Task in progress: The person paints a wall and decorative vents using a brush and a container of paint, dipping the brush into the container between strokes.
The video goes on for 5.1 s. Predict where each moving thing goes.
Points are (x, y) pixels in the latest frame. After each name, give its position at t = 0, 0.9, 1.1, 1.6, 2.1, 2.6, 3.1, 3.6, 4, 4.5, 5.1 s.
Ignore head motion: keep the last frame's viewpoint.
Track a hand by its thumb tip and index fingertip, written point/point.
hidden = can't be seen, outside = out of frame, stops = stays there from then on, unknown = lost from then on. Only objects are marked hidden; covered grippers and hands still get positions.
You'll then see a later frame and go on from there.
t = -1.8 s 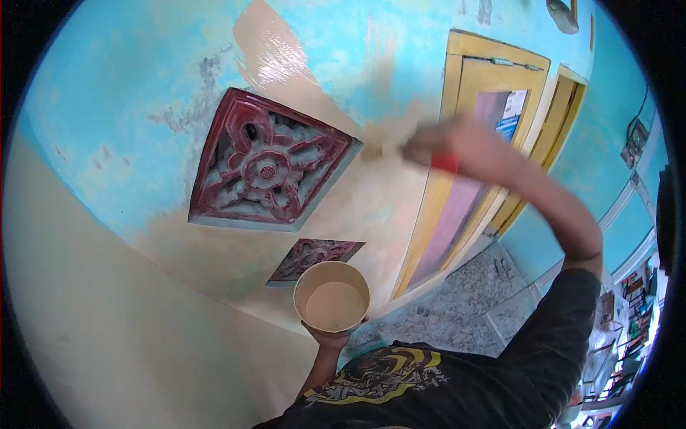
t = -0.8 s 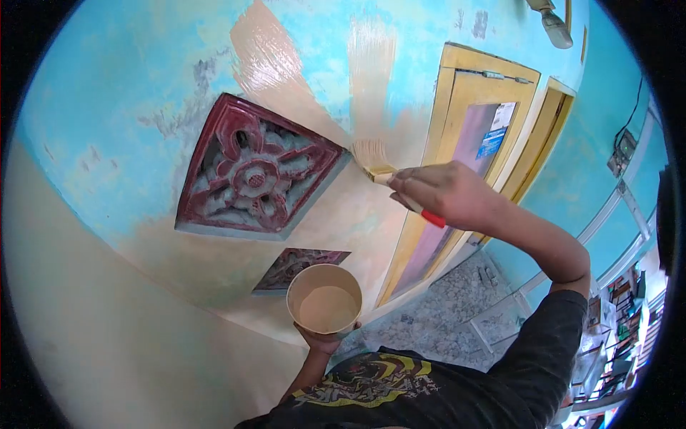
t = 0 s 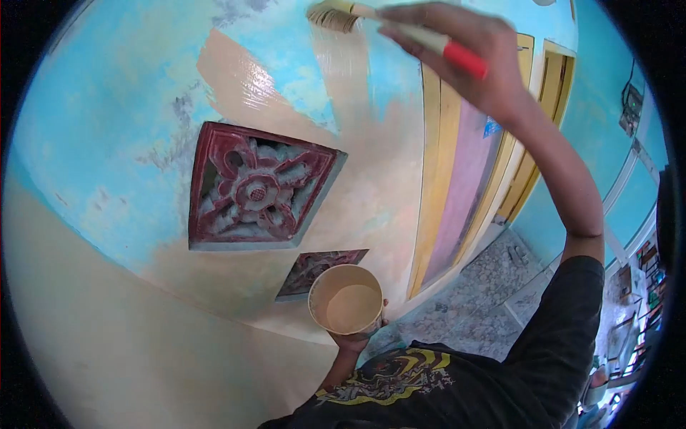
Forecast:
paintbrush with red-tipped handle: (394, 25) (373, 107) outside (321, 105) (307, 1) (332, 77) (349, 80) (354, 74) (332, 95) (305, 77) (300, 85)
round paint container: (346, 301) (350, 301) (353, 301) (353, 300) (356, 301) (352, 299) (355, 298) (360, 299) (364, 296) (369, 297) (374, 295)
left hand: (322, 313)/(358, 290) (323, 318)/(353, 293) (327, 313)/(354, 290) (324, 316)/(354, 293) (325, 320)/(354, 295) (322, 317)/(354, 293) (324, 315)/(351, 288) (328, 316)/(354, 291) (336, 319)/(359, 294) (338, 319)/(362, 294) (345, 325)/(365, 295)
right hand: (413, 55)/(395, 32) (370, 121)/(352, 110) (358, 12)/(340, 1) (352, 117)/(319, 114) (330, 3)/(308, 3) (340, 78)/(330, 72) (359, 86)/(350, 75) (360, 77)/(353, 68) (357, 95)/(328, 87) (341, 85)/(302, 84) (335, 101)/(299, 97)

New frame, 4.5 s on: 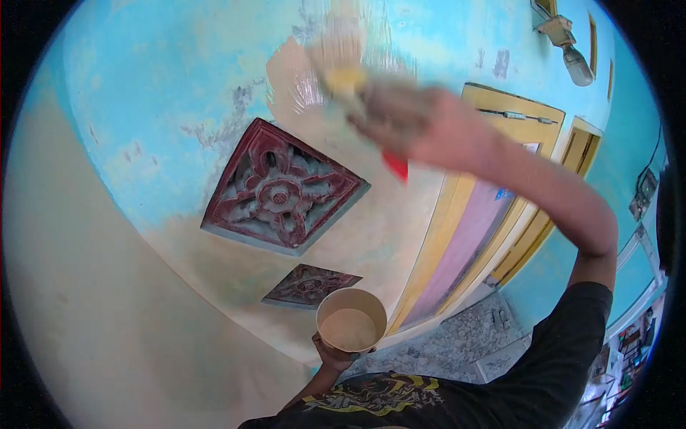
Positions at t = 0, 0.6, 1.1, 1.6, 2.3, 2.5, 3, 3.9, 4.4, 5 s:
paintbrush with red-tipped handle: (360, 109) (354, 115) (394, 330) (409, 329) (452, 328) (455, 326) (453, 329) (429, 316) (416, 323) (419, 330)
round paint container: (350, 321) (356, 321) (367, 333) (380, 334) (381, 332) (378, 333) (378, 334) (375, 332) (356, 338) (365, 336)
left hand: (316, 334)/(345, 317) (321, 341)/(347, 319) (346, 343)/(372, 327) (363, 340)/(387, 328) (376, 340)/(396, 328) (361, 338)/(395, 328) (357, 338)/(387, 327) (333, 355)/(354, 333) (330, 358)/(350, 338) (326, 353)/(352, 333)
right hand: (387, 125)/(357, 115) (378, 138)/(351, 126) (399, 338)/(401, 330) (413, 335)/(419, 328) (455, 324)/(453, 322) (459, 324)/(456, 323) (457, 324)/(453, 326) (439, 310)/(436, 308) (428, 317)/(423, 316) (431, 325)/(429, 325)

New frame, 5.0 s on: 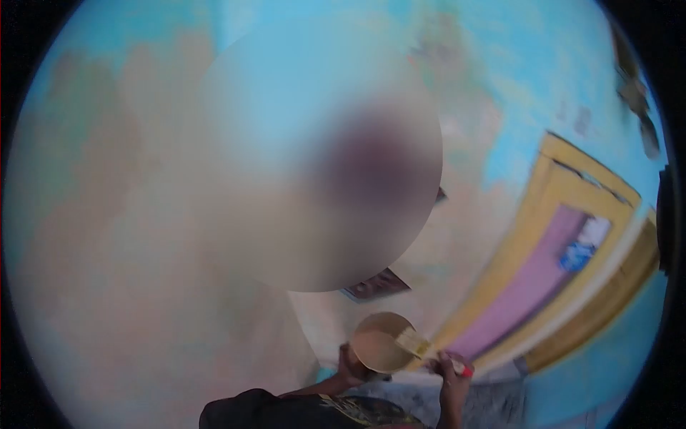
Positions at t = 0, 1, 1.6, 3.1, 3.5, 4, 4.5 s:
paintbrush with red-tipped handle: (431, 355) (468, 374) (465, 351) (467, 261) (530, 121) (544, 108) (524, 152)
round paint container: (383, 343) (412, 339) (391, 331) (361, 330) (364, 332) (370, 329) (372, 336)
left hand: (340, 340)/(373, 335) (391, 332)/(422, 341) (368, 325)/(403, 332) (335, 324)/(375, 329) (339, 326)/(376, 329) (344, 329)/(381, 327) (346, 336)/(381, 332)
right hand: (444, 356)/(442, 356) (471, 376)/(469, 375) (468, 350)/(468, 345) (462, 271)/(465, 263) (540, 146)/(528, 116) (549, 132)/(538, 109) (529, 166)/(523, 146)

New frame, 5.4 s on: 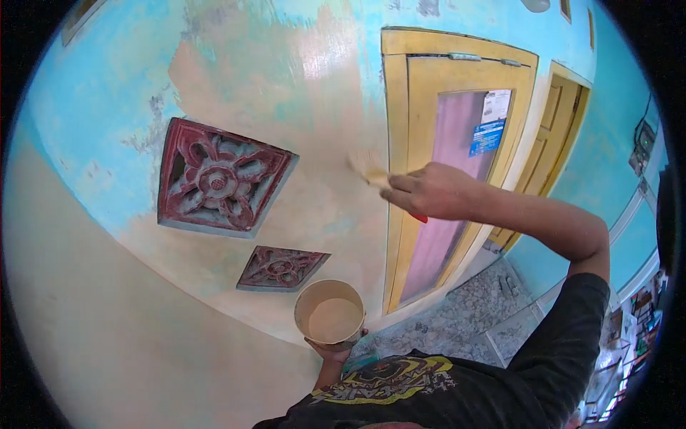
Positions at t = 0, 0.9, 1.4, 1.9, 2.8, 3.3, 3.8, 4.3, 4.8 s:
paintbrush with red-tipped handle: (390, 187) (409, 38) (427, 96) (419, 65) (414, 138) (424, 162) (419, 144) (408, 141) (391, 81)
round paint container: (329, 313) (322, 312) (319, 316) (319, 315) (323, 316) (322, 314) stops
right hand: (401, 189)/(392, 180) (414, 44)/(412, 35) (415, 111)/(414, 97) (411, 70)/(410, 63) (413, 149)/(412, 141) (416, 164)/(415, 155) (411, 151)/(415, 143) (405, 153)/(406, 142) outside

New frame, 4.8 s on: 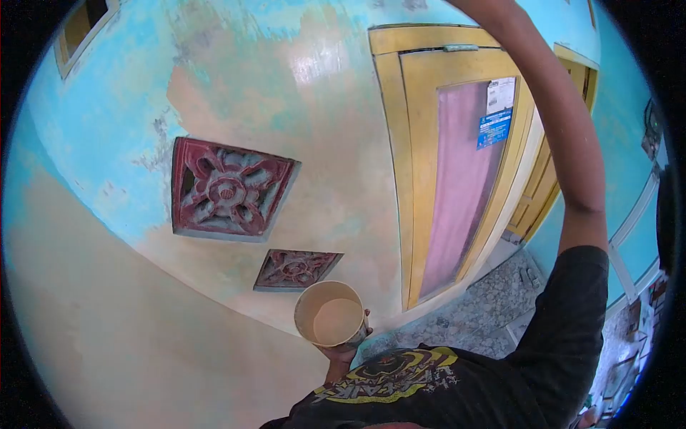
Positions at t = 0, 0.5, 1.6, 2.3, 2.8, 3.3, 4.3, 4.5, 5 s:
paintbrush with red-tipped handle: (375, 84) (333, 15) (322, 329) (325, 338) (341, 338) (351, 336) (334, 334) (329, 337) (329, 330)
round paint container: (330, 314) (325, 313) (335, 322) (309, 346) (302, 352) (297, 348) (294, 353) (292, 355) hidden
left hand: (307, 335)/(339, 302) (298, 331)/(329, 304) (300, 342)/(319, 320) (294, 352)/(312, 333) (297, 358)/(310, 342) (292, 356)/(311, 337) (285, 363)/(306, 341) (286, 362)/(307, 341) unknown
right hand: outside (341, 26)/(330, 14) (325, 329)/(330, 324) (325, 344)/(327, 338) (340, 339)/(338, 337) (349, 338)/(348, 333) (330, 336)/(331, 333) (330, 337)/(330, 334) (332, 330)/(331, 325)

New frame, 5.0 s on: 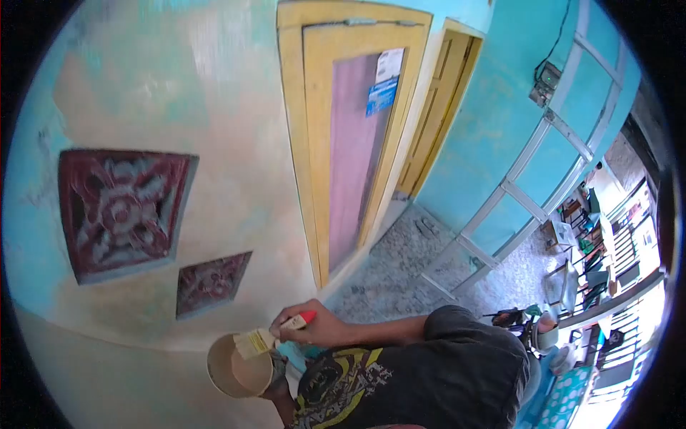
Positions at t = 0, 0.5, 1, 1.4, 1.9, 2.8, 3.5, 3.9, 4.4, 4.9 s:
paintbrush with red-tipped handle: (274, 334) (271, 337) (275, 337) (267, 337) (141, 232) hidden hidden hidden hidden hidden
round paint container: hidden hidden hidden hidden (234, 363) (239, 355) (246, 354) stops
right hand: (277, 332)/(274, 328) (276, 335)/(271, 330) (277, 339)/(275, 335) (266, 340)/(266, 335) (152, 231)/(141, 211) unknown

